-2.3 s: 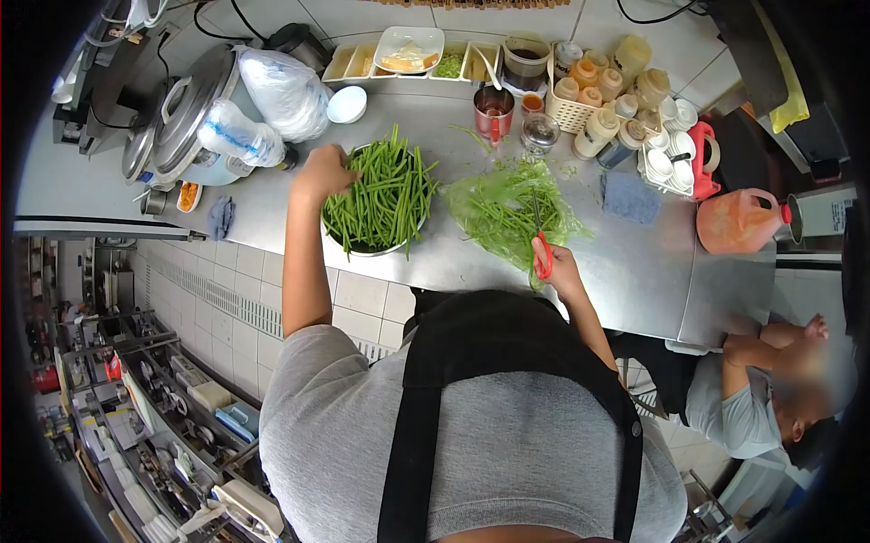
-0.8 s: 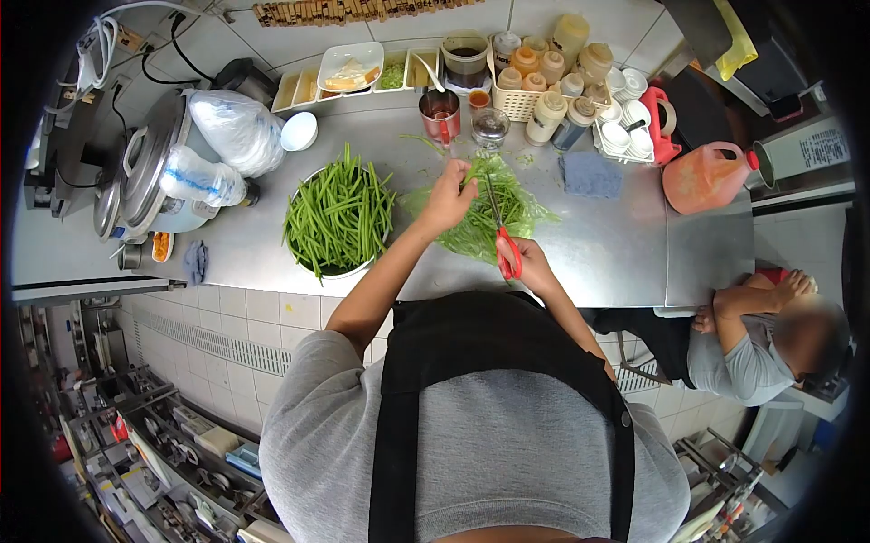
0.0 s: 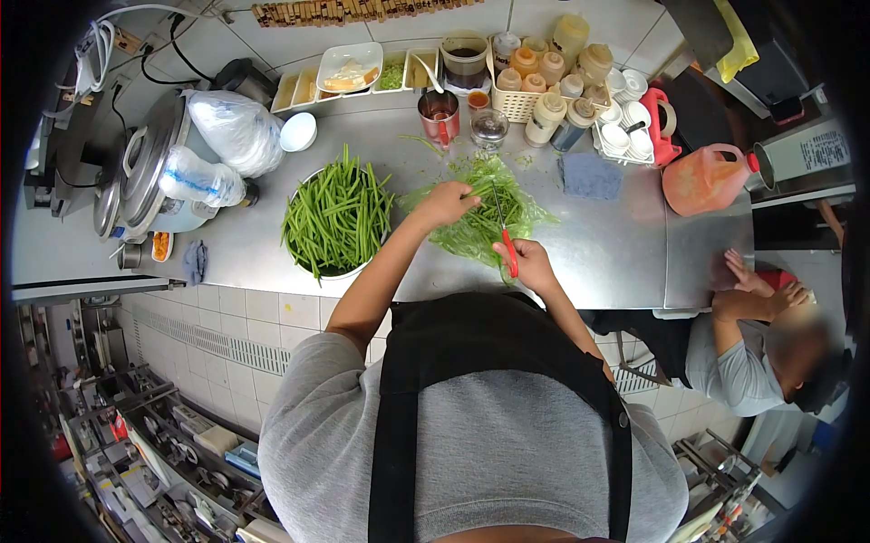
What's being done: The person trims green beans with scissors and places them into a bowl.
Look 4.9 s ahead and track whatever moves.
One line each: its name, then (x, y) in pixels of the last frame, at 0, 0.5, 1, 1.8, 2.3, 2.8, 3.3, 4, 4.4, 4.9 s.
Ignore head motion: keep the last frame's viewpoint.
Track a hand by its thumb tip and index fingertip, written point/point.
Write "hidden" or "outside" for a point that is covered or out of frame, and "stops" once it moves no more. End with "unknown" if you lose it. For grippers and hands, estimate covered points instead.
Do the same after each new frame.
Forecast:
red-handled scissors: (506, 236) (509, 236) (501, 234) (511, 233) (508, 231) (511, 235) (497, 230) (515, 238) (537, 252) (530, 242)
small bunch of green beans: (476, 191) (473, 197) (477, 188) (455, 165) (452, 166) (449, 164) (429, 174) hidden hidden hidden
left hand: (479, 202)/(470, 204) (474, 196)/(463, 197) (480, 195)/(480, 188) (469, 166)/(467, 161) (464, 167)/(461, 160) (451, 161)/(449, 158) (433, 170)/(431, 168) (449, 178)/(447, 175) (502, 218)/(484, 184) (479, 214)/(476, 198)
right hand: (495, 244)/(505, 263) (498, 244)/(510, 264) (489, 243)/(504, 261) (499, 240)/(512, 261) (507, 232)/(502, 261) (525, 227)/(512, 264) (504, 225)/(501, 255) (512, 236)/(516, 261) (527, 253)/(533, 277) (521, 243)/(528, 266)

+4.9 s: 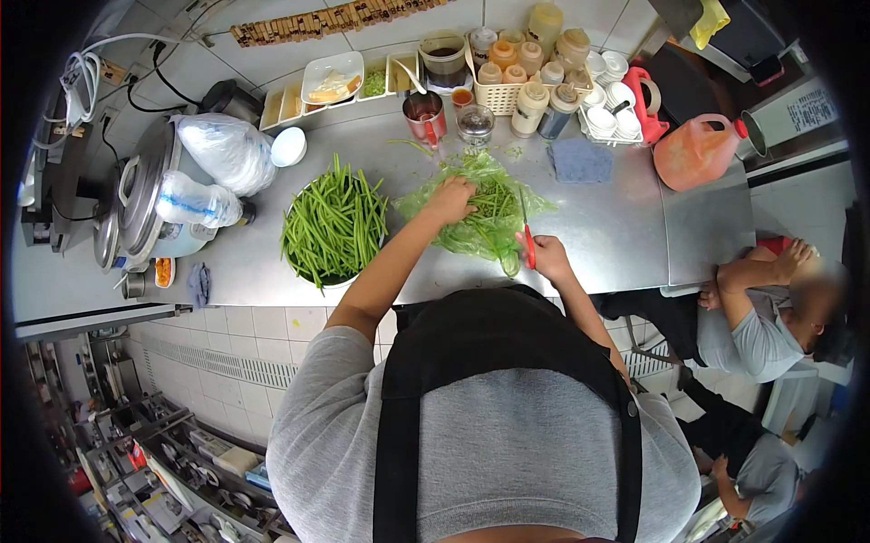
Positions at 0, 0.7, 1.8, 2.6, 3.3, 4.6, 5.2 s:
red-handled scissors: (526, 231) (512, 228) (511, 226) (504, 231) (513, 225) (507, 217) (503, 215)
small bunch of green beans: hidden (467, 157) (470, 188) (468, 188) (468, 192) (442, 151) (450, 158)
left hand: (474, 209)/(469, 193) (476, 168)/(479, 156) (470, 182)/(473, 190) (471, 188)/(465, 190) (467, 185)/(464, 192) (452, 149)/(449, 147) (455, 150)/(454, 155)
right hand: (518, 233)/(527, 255) (505, 231)/(509, 254) (501, 232)/(516, 253) (493, 236)/(509, 259) (508, 227)/(513, 252) (500, 219)/(501, 245) (495, 218)/(498, 242)

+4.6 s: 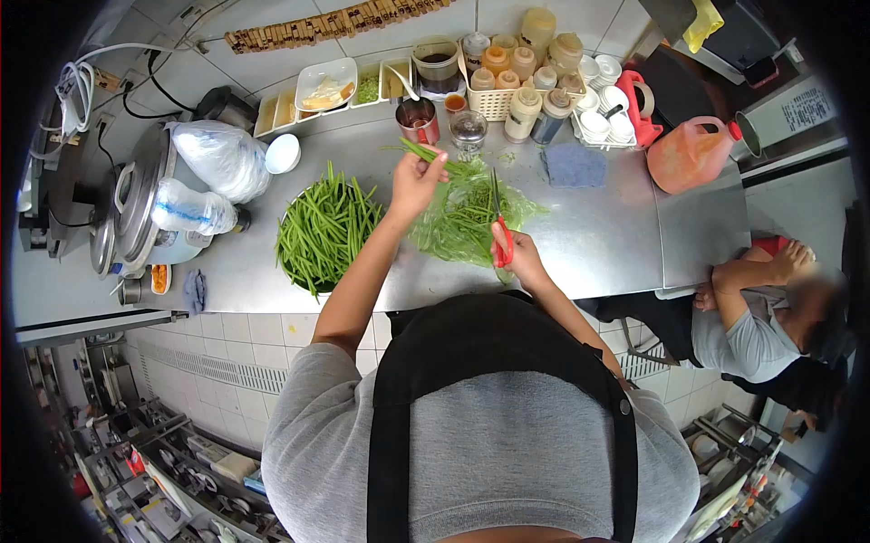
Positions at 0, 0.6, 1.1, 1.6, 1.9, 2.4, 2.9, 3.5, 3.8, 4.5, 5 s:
red-handled scissors: (500, 224) (496, 222) (492, 227) (494, 220) (497, 223) (489, 230) (488, 235) (494, 237) (504, 245) (519, 259) (516, 257)
small bunch of green beans: (435, 159) (442, 166) (439, 166) (445, 173) (438, 169) (436, 167) (426, 170) hidden hidden hidden hidden
left hand: (445, 157)/(442, 155) (448, 158)/(447, 162) (439, 153)/(441, 162) (447, 163)/(450, 171) (440, 160)/(443, 168) (442, 159)/(443, 163) (432, 161)/(432, 165) (313, 214)/(293, 212) (424, 188)/(421, 182) (476, 210)/(476, 197) (458, 245)/(446, 209)
right hand: (493, 225)/(494, 252) (488, 225)/(492, 248) (484, 234)/(488, 252) (485, 226)/(491, 247) (491, 226)/(496, 250) (482, 234)/(489, 257) (476, 245)/(489, 262) (488, 242)/(496, 262) (496, 252)/(515, 272) (509, 270)/(534, 284) (504, 268)/(532, 281)

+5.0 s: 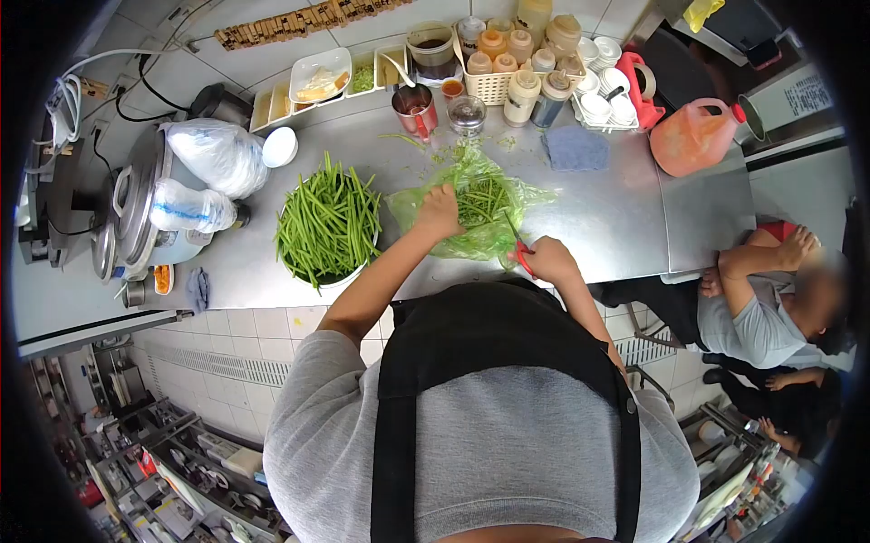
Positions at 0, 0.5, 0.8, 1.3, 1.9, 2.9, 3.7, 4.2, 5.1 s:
red-handled scissors: (519, 243) (514, 236) (509, 220) (505, 218) (514, 209) (505, 218) stops
small bunch of green beans: hidden hidden (449, 168) (456, 162) (469, 171) (465, 199) (468, 152) (475, 160) (473, 162)
left hand: (460, 232)/(446, 195) (450, 201)/(446, 184) (462, 180)/(457, 168) (479, 181)/(457, 136) (474, 180)/(466, 166) (470, 209)/(460, 193) (458, 167)/(460, 161) (467, 176)/(466, 167) (463, 175)/(462, 168)
right hand: (507, 254)/(536, 267) (501, 246)/(530, 263) (497, 232)/(518, 252) (494, 227)/(508, 246) (511, 213)/(507, 239) (498, 226)/(505, 247) (497, 225)/(505, 243) (501, 224)/(521, 244) (501, 224)/(510, 247)

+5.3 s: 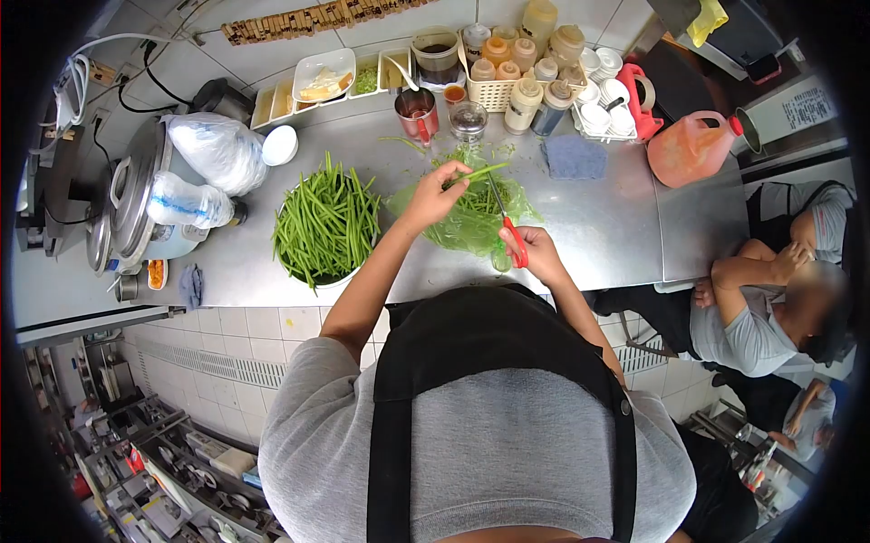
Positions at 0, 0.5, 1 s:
red-handled scissors: (508, 224) (532, 209) (509, 185)
right hand: (501, 230)/(509, 253) (517, 216)/(518, 238) (493, 195)/(494, 197)

